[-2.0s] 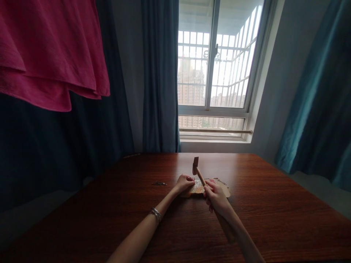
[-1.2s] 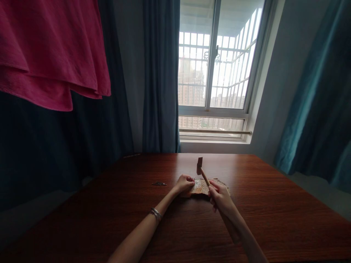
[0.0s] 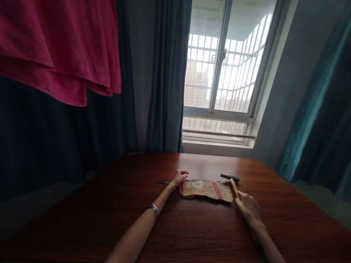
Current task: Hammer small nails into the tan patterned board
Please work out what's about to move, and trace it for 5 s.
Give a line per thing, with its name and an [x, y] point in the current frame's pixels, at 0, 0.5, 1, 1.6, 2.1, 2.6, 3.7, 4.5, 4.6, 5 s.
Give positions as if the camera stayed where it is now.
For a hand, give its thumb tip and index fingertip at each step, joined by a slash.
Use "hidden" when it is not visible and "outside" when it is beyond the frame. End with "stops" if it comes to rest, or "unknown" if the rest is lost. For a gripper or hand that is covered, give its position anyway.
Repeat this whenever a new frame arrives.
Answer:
small metal nail: hidden hidden hidden hidden hidden [160, 181] [192, 202] [202, 180] stops
left hand: [186, 175]/[188, 174] [186, 176]/[188, 174] [185, 178]/[187, 176] [156, 181]/[157, 182] [157, 182]/[157, 185] [156, 181]/[157, 184] [190, 205]/[188, 208] [192, 181]/[194, 173] [194, 185]/[196, 176] [197, 189]/[199, 176]
right hand: [238, 199]/[236, 192] [236, 198]/[233, 193] [237, 195]/[236, 189] [228, 190]/[223, 186] [224, 195]/[219, 192] [220, 199]/[214, 198] [192, 206]/[192, 207] [203, 180]/[202, 181] [202, 180]/[201, 181] [201, 180]/[199, 181]

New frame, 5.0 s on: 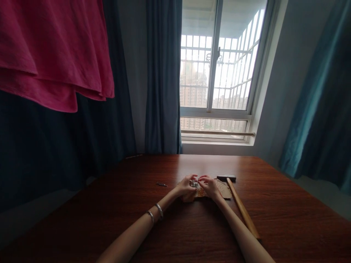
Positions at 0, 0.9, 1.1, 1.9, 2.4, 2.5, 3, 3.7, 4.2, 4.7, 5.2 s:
wooden-handled hammer: [238, 200] [238, 200] [238, 200] [238, 200] [238, 200] [238, 200] [238, 200] [235, 196] [236, 196] [237, 185] [224, 187]
left hand: [195, 190]/[198, 176] [196, 189]/[198, 177] [196, 188]/[198, 179] [196, 184]/[195, 183] stops
right hand: [199, 181]/[198, 182] [200, 181]/[198, 182] [200, 181]/[198, 182] [199, 182]/[197, 183] [198, 181]/[197, 183] [198, 181]/[197, 183] [198, 182]/[197, 182] [231, 187]/[235, 188] [234, 190]/[233, 190] [231, 175]/[232, 179] [217, 176]/[216, 178]

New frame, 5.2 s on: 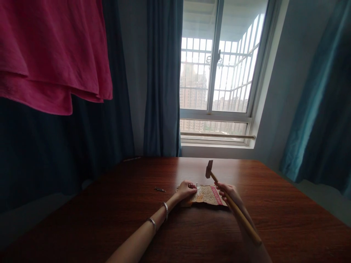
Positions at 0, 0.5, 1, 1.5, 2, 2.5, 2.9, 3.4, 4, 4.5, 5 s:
wooden-handled hammer: [225, 196] [215, 197] [220, 195] [216, 198] [215, 201] [212, 200] stops
right hand: [218, 182]/[216, 184] [210, 185]/[207, 188] [214, 189]/[211, 185] [213, 192]/[212, 194] [217, 194]/[210, 188] [210, 197]/[208, 190] [211, 195]/[209, 188] [210, 194]/[208, 188] [210, 195]/[208, 188] stops

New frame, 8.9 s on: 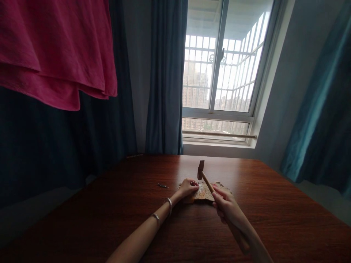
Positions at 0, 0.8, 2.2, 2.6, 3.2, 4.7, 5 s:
wooden-handled hammer: [215, 196] [214, 195] [216, 194] [215, 195] [214, 195] [241, 202] [244, 206]
left hand: [198, 187]/[198, 187] [199, 187]/[198, 188] [199, 187]/[198, 187] [198, 187]/[198, 187] [199, 187]/[198, 187] [193, 185]/[193, 177] [187, 181]/[187, 179]
right hand: [212, 190]/[210, 184] [212, 192]/[210, 185] [212, 192]/[210, 184] [212, 192]/[210, 184] [211, 193]/[210, 185] [240, 204]/[237, 197] [244, 209]/[243, 201]

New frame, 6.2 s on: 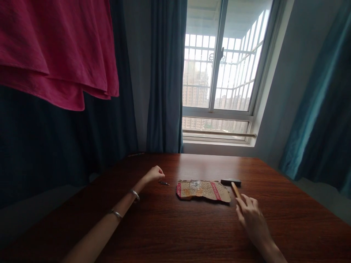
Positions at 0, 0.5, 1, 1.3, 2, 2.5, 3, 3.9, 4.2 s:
small metal nail: hidden [166, 184] [168, 185] [172, 184] [196, 200] [196, 198] [206, 180] [199, 181] [199, 181]
left hand: [164, 176]/[164, 178] [165, 184]/[166, 187] [167, 185]/[166, 188] [171, 184]/[171, 186] [192, 202]/[194, 202] [193, 203]/[196, 203] [189, 181]/[189, 173] [195, 188]/[197, 179] [195, 186]/[196, 181]
right hand: [240, 208]/[235, 200] [228, 228]/[219, 223] [222, 227]/[214, 224] [218, 221]/[213, 219] [196, 200]/[196, 205] [197, 202]/[195, 200] [205, 183]/[204, 185] [200, 181]/[198, 181] [200, 181]/[198, 182]

